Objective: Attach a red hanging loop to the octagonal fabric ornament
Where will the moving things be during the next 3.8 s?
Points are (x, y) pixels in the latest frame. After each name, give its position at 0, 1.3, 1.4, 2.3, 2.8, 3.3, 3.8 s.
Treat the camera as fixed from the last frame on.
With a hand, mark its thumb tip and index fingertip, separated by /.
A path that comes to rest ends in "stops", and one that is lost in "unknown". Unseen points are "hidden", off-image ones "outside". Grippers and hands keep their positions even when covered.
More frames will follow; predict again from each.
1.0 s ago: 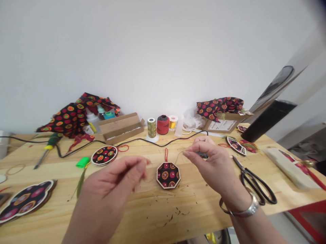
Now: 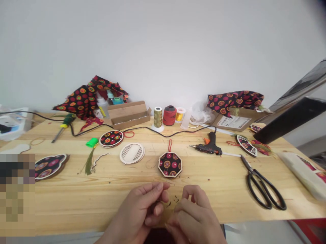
thin olive-green thread: (167, 202) (164, 193) (164, 193) (165, 189) (149, 180) (157, 182) (159, 182)
left hand: (167, 185)/(169, 188) (159, 179)/(163, 182) (160, 179)/(163, 183) (149, 173)/(151, 178) (148, 175)/(150, 181) (159, 182)/(156, 200) (163, 182)/(159, 196)
right hand: (173, 214)/(177, 230) (156, 232)/outside (159, 233)/outside (184, 217)/(193, 231) (170, 175)/(172, 149) (156, 180)/(151, 172) (163, 176)/(164, 185)

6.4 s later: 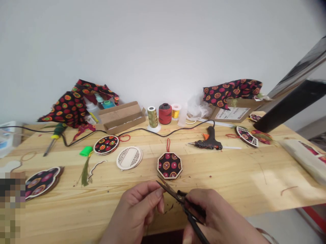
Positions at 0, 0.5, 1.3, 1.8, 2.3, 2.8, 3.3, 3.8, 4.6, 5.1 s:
black-handled scissors: (186, 207) (187, 207) (188, 207) (186, 219) (211, 194) (238, 179) (242, 177) stops
thin olive-green thread: (163, 190) (162, 190) (155, 186) (153, 185) (151, 184) (150, 182) (154, 191) (155, 190) (162, 174) (166, 169)
left hand: (165, 187)/(164, 201) (164, 187)/(164, 202) (156, 184)/(156, 187) unknown
right hand: (190, 234)/(189, 228) (189, 233)/(189, 232) (192, 238)/(197, 237) outside (207, 205)/(215, 207) (242, 181)/(244, 185) (163, 207)/(154, 206) (160, 196)/(154, 204) (160, 173)/(167, 176) (163, 169)/(165, 164)

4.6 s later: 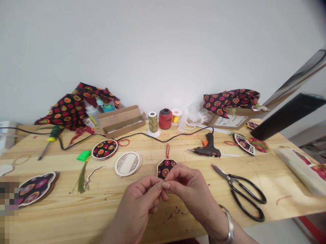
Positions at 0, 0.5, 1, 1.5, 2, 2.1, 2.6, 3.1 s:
thin olive-green thread: (163, 184) (167, 179) (170, 176) (168, 175) (167, 177) (166, 176) (172, 173) (179, 171)
left hand: (165, 182)/(165, 193) (169, 177)/(168, 190) (173, 175)/(172, 187) (169, 176)/(174, 184) (167, 182)/(170, 187) (166, 182)/(170, 185) (165, 176)/(173, 178) (151, 156)/(158, 162)
right hand: (162, 184)/(168, 186) (165, 180)/(166, 174) (168, 176)/(171, 175) (169, 172)/(174, 180) (168, 169)/(171, 175) (168, 167)/(171, 173) (177, 166)/(181, 173) (196, 171)/(197, 179)

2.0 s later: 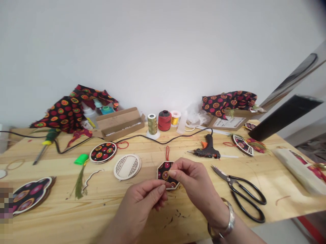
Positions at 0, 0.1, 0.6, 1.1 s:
thin olive-green thread: (168, 180) (167, 179) (173, 176) (180, 173)
left hand: (168, 185)/(171, 190) (167, 185)/(171, 188) (166, 179)/(174, 180) (151, 159)/(159, 164)
right hand: (169, 171)/(172, 178) (169, 170)/(172, 175) (179, 168)/(183, 175) (198, 174)/(199, 182)

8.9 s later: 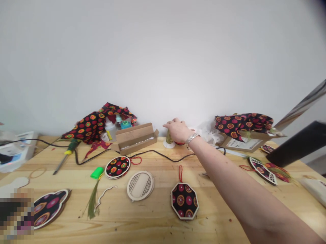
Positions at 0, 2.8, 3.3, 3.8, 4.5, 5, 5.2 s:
black-handled scissors: hidden outside hidden hidden (269, 233) stops
thin olive-green thread: hidden hidden (150, 228) (147, 242) (142, 232) (162, 212) (167, 217)
right hand: (171, 132)/(164, 127) outside unknown

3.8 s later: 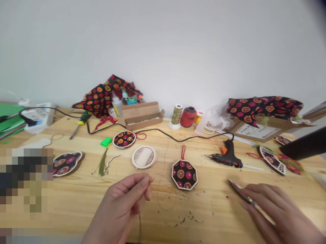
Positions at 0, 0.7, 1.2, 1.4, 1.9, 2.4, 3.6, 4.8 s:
thin olive-green thread: (145, 197) (141, 190) (160, 177) (164, 182) (169, 186) (171, 187) (178, 193) (182, 187)
left hand: (151, 179)/(150, 188) (141, 179)/(142, 186) (149, 175)/(155, 175) (161, 173)/(165, 171) (170, 175)/(173, 175) (172, 176)/(175, 177) (186, 187)/(187, 206) (185, 191)/(185, 204)

